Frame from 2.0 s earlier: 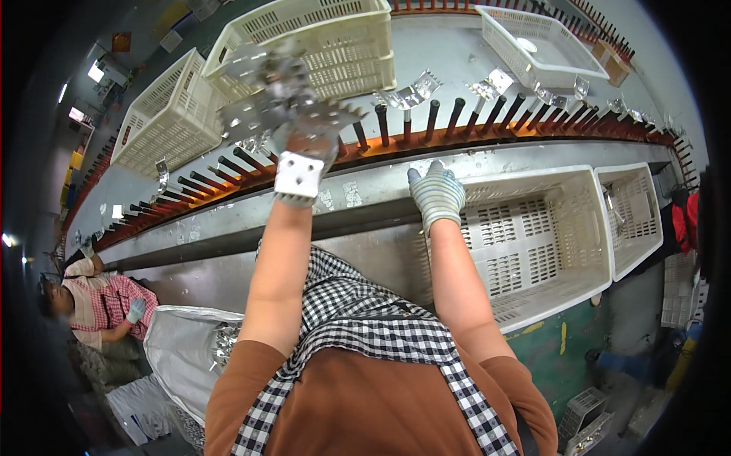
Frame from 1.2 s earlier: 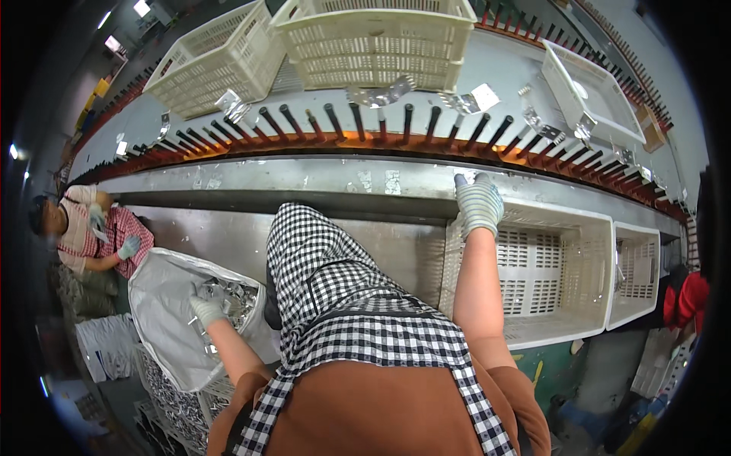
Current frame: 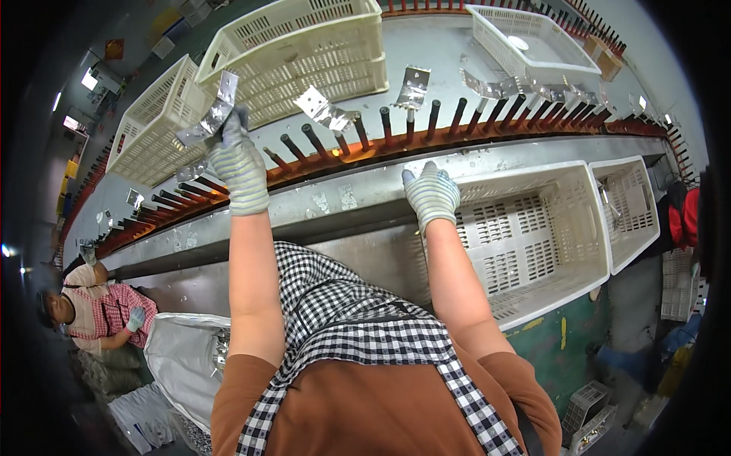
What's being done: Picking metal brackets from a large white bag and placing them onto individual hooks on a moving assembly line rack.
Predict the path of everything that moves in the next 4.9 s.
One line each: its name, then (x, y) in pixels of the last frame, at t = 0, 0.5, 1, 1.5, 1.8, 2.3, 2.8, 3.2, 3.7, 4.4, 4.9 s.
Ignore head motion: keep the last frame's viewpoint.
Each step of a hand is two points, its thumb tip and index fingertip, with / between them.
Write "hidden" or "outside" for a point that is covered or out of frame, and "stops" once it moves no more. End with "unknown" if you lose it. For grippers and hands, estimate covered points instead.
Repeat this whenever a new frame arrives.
bunch of metal brackets: (214, 114) (342, 139) (306, 129) (402, 152) (379, 127) (221, 197) (212, 341) hidden hidden hidden hidden
bunch of metal brackets: hidden hidden hidden hidden hidden hidden (422, 87) (422, 87) (308, 118) (256, 143) (382, 136)
left hand: (237, 113)/(235, 108) (365, 142)/(364, 125) (320, 133)/(320, 121) (403, 141)/(417, 130) (388, 145)/(388, 138) (226, 206)/(237, 192) (189, 335)/(196, 327) (203, 283)/(208, 277) (314, 145)/(308, 135) (288, 132)/(289, 121) (403, 138)/(394, 115)

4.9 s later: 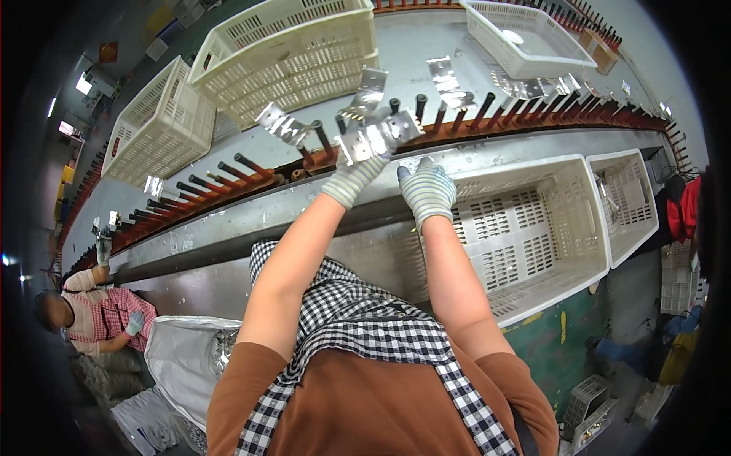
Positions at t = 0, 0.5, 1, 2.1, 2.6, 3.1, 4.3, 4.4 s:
bunch of metal brackets: (377, 135) (329, 117) (420, 145) (437, 158) (414, 132) (346, 101) (218, 344) hidden
left hand: (398, 136)/(389, 114) (348, 125)/(348, 107) (407, 116)/(430, 119) (426, 178)/(441, 159) (405, 116)/(424, 123) (361, 139)/(363, 123) (205, 337)/(213, 333) (200, 310)/(205, 305)
right hand: (405, 169)/(429, 167) (403, 170)/(427, 164) (405, 166)/(413, 157) (397, 187)/(411, 173) (407, 163)/(413, 162) (405, 171)/(427, 168) (407, 168)/(429, 161) (407, 168)/(430, 161)

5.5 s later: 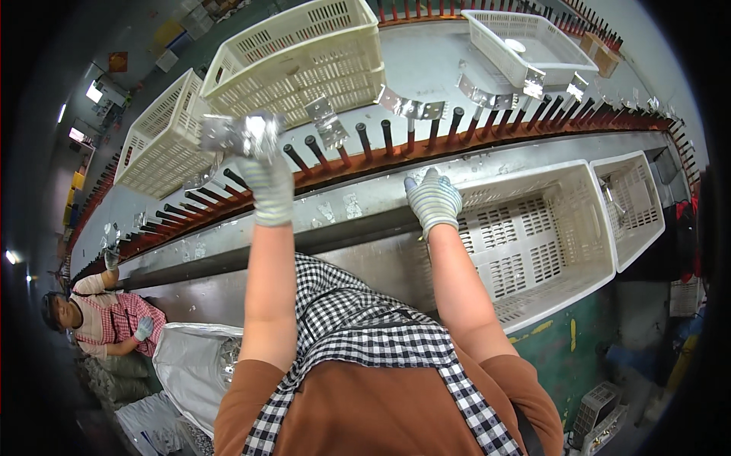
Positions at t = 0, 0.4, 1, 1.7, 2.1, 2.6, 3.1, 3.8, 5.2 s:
bunch of metal brackets: (240, 135) (354, 131) (346, 161) (384, 137) (381, 125) (436, 153) (417, 128) (262, 259) hidden
left hand: (267, 127)/(262, 122) (376, 146)/(377, 131) (365, 172)/(364, 156) (405, 151)/(393, 134) (392, 169)/(397, 144) (429, 185)/(437, 167) (424, 163)/(424, 141) (280, 258)/(291, 252) (278, 259)/(281, 246)
right hand: (412, 182)/(433, 175) (411, 180)/(433, 176) (409, 180)/(431, 176) (411, 181)/(430, 179) (411, 180)/(431, 178) (409, 179)/(414, 176) (406, 180)/(426, 177) (412, 177)/(436, 173) (407, 200)/(427, 176)

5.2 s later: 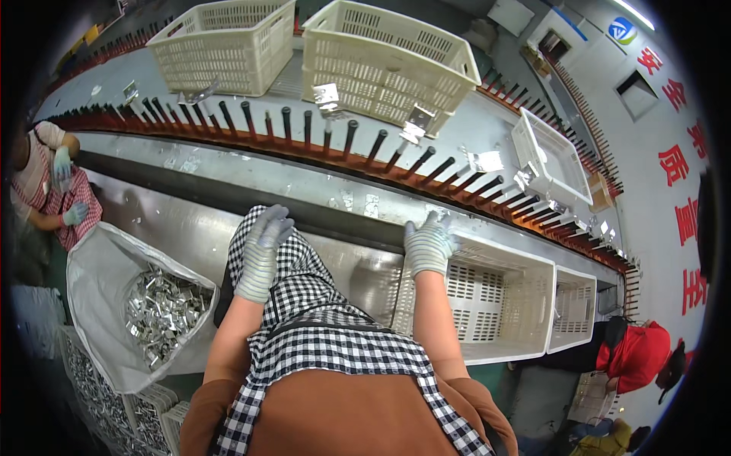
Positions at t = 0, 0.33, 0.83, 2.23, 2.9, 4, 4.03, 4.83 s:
bunch of metal brackets: hidden (386, 117) (316, 100) (366, 125) (413, 158) (442, 175) (437, 171) (264, 210)
left hand: (275, 220)/(279, 209) (330, 175)/(328, 159) (316, 110)/(312, 105) (378, 136)/(379, 121) (405, 172)/(408, 157) (420, 159)/(435, 173) (415, 162)/(433, 168) (221, 207)/(244, 203)
right hand: (413, 223)/(438, 212) (340, 256)/(344, 229) (346, 253)/(351, 240) (335, 265)/(337, 256) (333, 265)/(337, 254) (332, 267)/(330, 251) (332, 267)/(330, 251) (328, 269)/(332, 257)

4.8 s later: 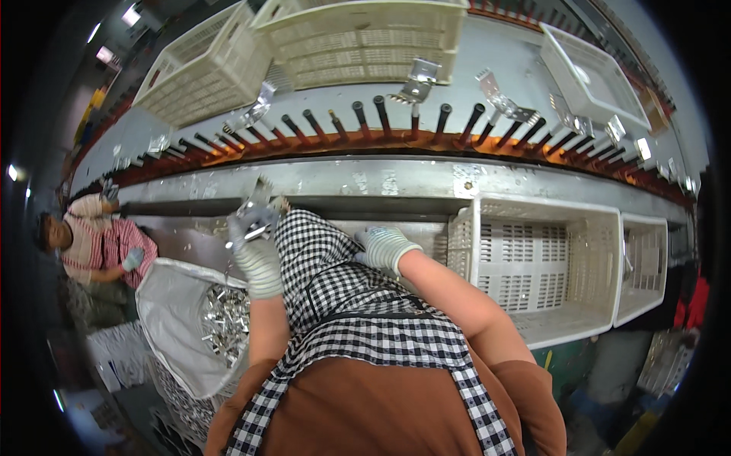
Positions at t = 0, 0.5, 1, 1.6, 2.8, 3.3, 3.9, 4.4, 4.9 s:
bunch of metal brackets: (254, 217) (201, 316) hidden hidden hidden hidden hidden hidden hidden
bunch of metal brackets: hidden hidden hidden (287, 79) (366, 110) (446, 131) (368, 120) (226, 115) (185, 292)
left hand: (228, 222)/(251, 212) (175, 309)/(186, 305) (214, 219)/(220, 208) (308, 89)/(302, 74) (398, 112)/(378, 89) (460, 148)/(466, 146) (401, 121)/(393, 119) (299, 51)/(300, 31) (195, 283)/(193, 277)
right hand: (358, 255)/(363, 241) (359, 258)/(364, 243) (360, 258)/(366, 245) (356, 255)/(363, 242) (359, 255)/(361, 240) (358, 252)/(354, 236) (357, 253)/(349, 229) (361, 251)/(368, 239) (370, 255)/(373, 239)

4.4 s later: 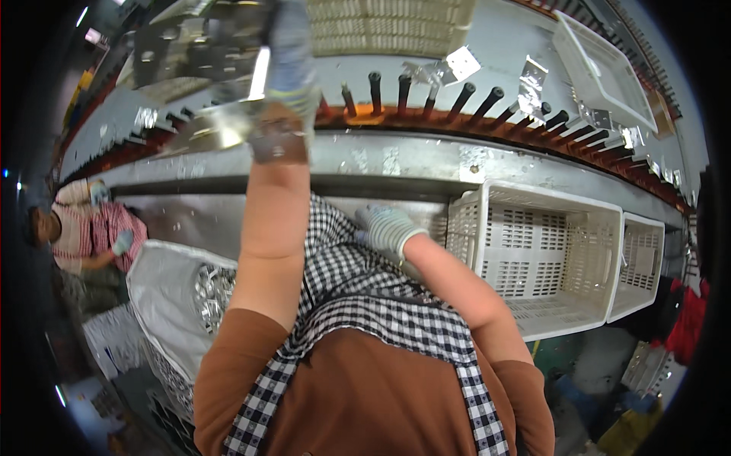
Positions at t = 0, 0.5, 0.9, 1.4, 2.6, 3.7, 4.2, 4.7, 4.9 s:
bunch of metal brackets: (217, 85) (174, 276) hidden hidden hidden hidden hidden hidden hidden
bunch of metal brackets: hidden hidden hidden hidden (187, 78) (421, 136) (346, 92) (465, 162) (466, 158)
left hand: (311, 13)/outside (184, 266)/(182, 259) (246, 227)/(243, 215) (404, 239)/(405, 230) (228, 73)/(217, 62) (425, 155)/(428, 135) (368, 115)/(368, 94) (457, 191)/(479, 152) (465, 128)/(472, 132)
right hand: (358, 232)/(365, 219) (367, 236)/(370, 218) (376, 236)/(380, 218) (370, 247)/(376, 232) (365, 238)/(371, 226) (364, 234)/(364, 219) (361, 236)/(361, 224) stops

